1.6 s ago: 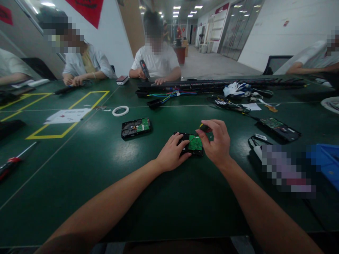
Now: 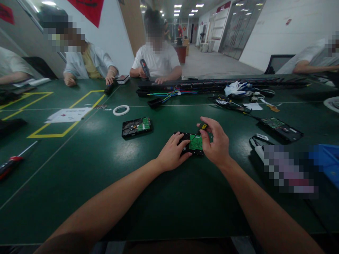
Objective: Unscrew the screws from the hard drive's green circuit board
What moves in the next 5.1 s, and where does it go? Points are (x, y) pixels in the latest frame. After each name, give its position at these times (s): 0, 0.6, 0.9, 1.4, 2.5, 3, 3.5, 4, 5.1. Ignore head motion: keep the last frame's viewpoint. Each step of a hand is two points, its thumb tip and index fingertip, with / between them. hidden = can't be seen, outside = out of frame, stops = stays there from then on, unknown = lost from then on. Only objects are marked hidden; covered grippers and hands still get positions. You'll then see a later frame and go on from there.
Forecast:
black and yellow screwdriver: (203, 126) (203, 127) (204, 129) (203, 123) (201, 123) (197, 120) (195, 119) (193, 119) (194, 124)
left hand: (190, 154)/(190, 141) (190, 154)/(190, 142) (190, 154)/(190, 141) (190, 154)/(190, 141) (190, 153)/(190, 141) (189, 150)/(188, 138) (189, 149)/(188, 138) (187, 147)/(186, 136) (188, 158)/(179, 135)
right hand: (203, 131)/(201, 118) (201, 130)/(201, 118) (198, 130)/(204, 123) (200, 125)/(198, 118) (204, 119)/(199, 120) (198, 117)/(195, 116) (193, 115)/(196, 114) (190, 112)/(195, 113) (197, 124)/(191, 124)

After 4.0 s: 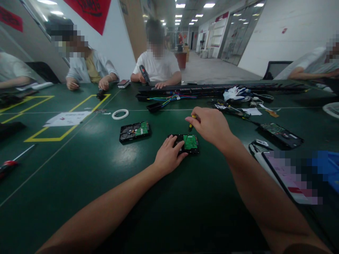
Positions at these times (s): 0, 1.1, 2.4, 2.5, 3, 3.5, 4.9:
black hard drive with green circuit board: (185, 145) (185, 152) stops
left hand: (185, 153)/(184, 142) (186, 164)/(177, 140) (184, 164)/(181, 144) (183, 167)/(184, 148) (182, 163)/(184, 150) stops
right hand: (188, 118)/(193, 119) (195, 130)/(189, 130) (192, 127)/(188, 128) (192, 128)/(189, 130) (192, 127)/(188, 127) (193, 126)/(187, 124) (189, 124)/(183, 123)

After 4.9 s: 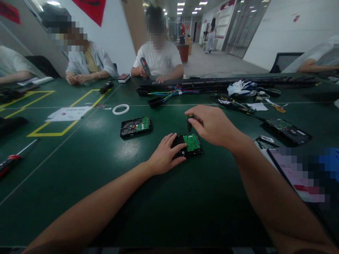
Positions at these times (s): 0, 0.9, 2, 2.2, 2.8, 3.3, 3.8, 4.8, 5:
right hand: (191, 119)/(185, 117) (191, 121)/(186, 119) (190, 118)/(188, 121) (194, 119)/(187, 117) (193, 121)/(191, 118) (192, 121)/(193, 119) (193, 118)/(192, 120) (193, 119)/(188, 121) (192, 119)/(194, 121)

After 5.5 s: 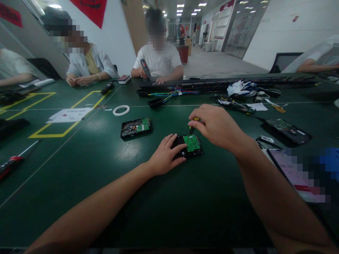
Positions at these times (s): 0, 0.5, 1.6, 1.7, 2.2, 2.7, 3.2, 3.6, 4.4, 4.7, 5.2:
right hand: (191, 122)/(190, 122) (196, 120)/(188, 120) (197, 123)/(189, 122) (196, 122)/(189, 122) (198, 120)/(190, 121) (192, 121)/(196, 121) (192, 122)/(193, 121) (191, 123)/(190, 122) (195, 122)/(187, 122) stops

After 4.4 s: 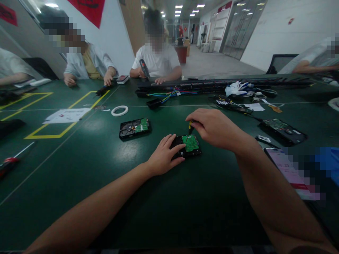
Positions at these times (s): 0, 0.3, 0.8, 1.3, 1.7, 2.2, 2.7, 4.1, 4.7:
right hand: (194, 122)/(186, 123) (196, 123)/(188, 121) (194, 124)/(190, 122) (189, 122)/(196, 122) (194, 121)/(188, 120) (193, 123)/(191, 124) (197, 123)/(189, 121) (191, 125)/(187, 126) (190, 124)/(188, 121)

